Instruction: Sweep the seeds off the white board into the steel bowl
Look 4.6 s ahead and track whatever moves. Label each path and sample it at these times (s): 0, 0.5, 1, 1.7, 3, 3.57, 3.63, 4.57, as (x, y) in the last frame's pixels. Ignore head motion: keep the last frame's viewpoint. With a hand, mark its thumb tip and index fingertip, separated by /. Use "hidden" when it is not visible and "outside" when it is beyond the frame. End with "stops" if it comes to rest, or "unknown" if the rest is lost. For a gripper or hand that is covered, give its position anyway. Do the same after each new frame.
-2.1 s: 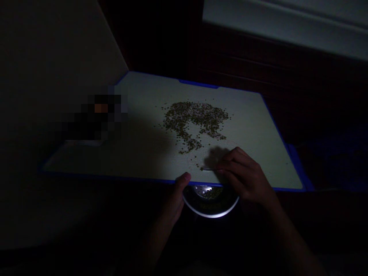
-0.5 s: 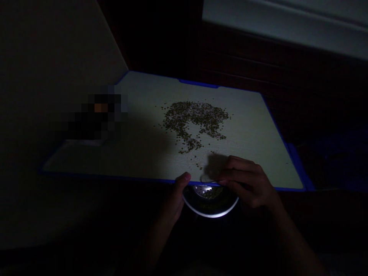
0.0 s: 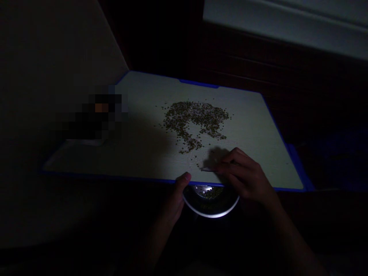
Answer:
small clear plastic scraper: (210, 169) (212, 171) (212, 174) (213, 178) (209, 172) (208, 177) (208, 179) (208, 181)
left hand: (188, 172)/(190, 163) (188, 172)/(190, 164) (188, 172)/(190, 163) (189, 172)/(192, 167) (188, 172)/(191, 165) (189, 172)/(192, 167) (189, 171)/(193, 168) (189, 171)/(194, 173)
right hand: (223, 172)/(212, 172) (224, 173)/(214, 174) (224, 176)/(215, 180) (224, 179)/(218, 182) (221, 175)/(214, 176) (220, 180)/(213, 182) (221, 181)/(213, 182) (221, 185)/(214, 186)

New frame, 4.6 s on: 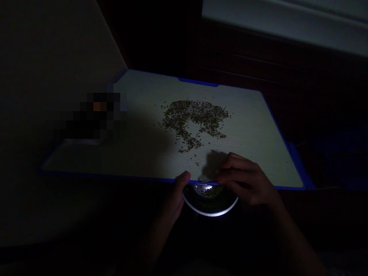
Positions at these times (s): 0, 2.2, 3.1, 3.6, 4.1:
small clear plastic scraper: (208, 180) (206, 160) (205, 164) (205, 166) (207, 167)
right hand: (221, 184)/(214, 185) (215, 167)/(212, 166) (213, 168)/(207, 168) stops

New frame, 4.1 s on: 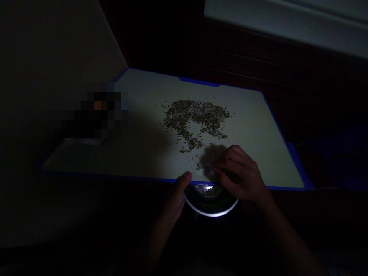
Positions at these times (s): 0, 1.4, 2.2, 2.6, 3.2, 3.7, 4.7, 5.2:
small clear plastic scraper: (209, 167) (208, 167) (206, 168) (204, 168) (204, 174) (207, 180) (209, 166) (233, 148)
right hand: (216, 170)/(211, 171) (216, 172)/(212, 172) (214, 172)/(210, 172) (212, 172)/(207, 173) (214, 178)/(210, 181) (217, 182)/(212, 186) (220, 171)/(215, 171) (244, 151)/(240, 150)

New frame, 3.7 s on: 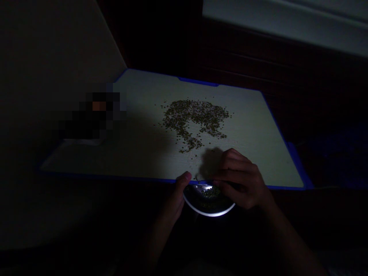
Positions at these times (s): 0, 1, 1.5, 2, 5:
small clear plastic scraper: (206, 180) (208, 165) (232, 148) (221, 154) (233, 167)
right hand: (216, 182)/(211, 186) (219, 170)/(214, 171) (243, 150)/(239, 149) (228, 162)/(222, 157) (251, 175)/(242, 167)

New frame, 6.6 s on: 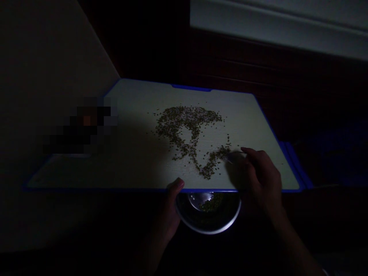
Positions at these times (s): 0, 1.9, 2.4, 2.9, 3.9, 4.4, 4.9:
small clear plastic scraper: (233, 156) (221, 182) (225, 164) (222, 167) (220, 182) (224, 165) (221, 164)
left hand: (181, 179)/(186, 179) (188, 180)/(192, 184) (190, 182)/(189, 180) unknown
right hand: (246, 162)/(239, 152) (231, 184)/(220, 180) (235, 171)/(227, 164) (232, 173)/(224, 166) (230, 183)/(220, 178) (234, 172)/(226, 162) (232, 170)/(224, 164)

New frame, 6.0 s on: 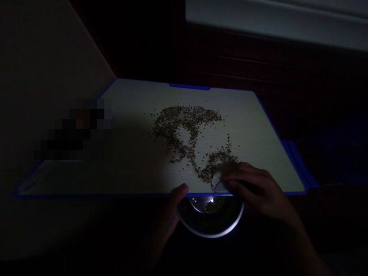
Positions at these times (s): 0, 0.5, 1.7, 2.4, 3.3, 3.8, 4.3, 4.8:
small clear plastic scraper: (220, 184) (220, 186) (219, 187) (220, 172) (219, 176) (219, 179) (218, 184) (219, 188)
right hand: (231, 184)/(221, 181) (231, 186)/(222, 184) (230, 186)/(220, 183) (236, 175)/(223, 171) (237, 180)/(223, 179) (233, 180)/(223, 182) (229, 184)/(219, 181) (230, 189)/(220, 187)

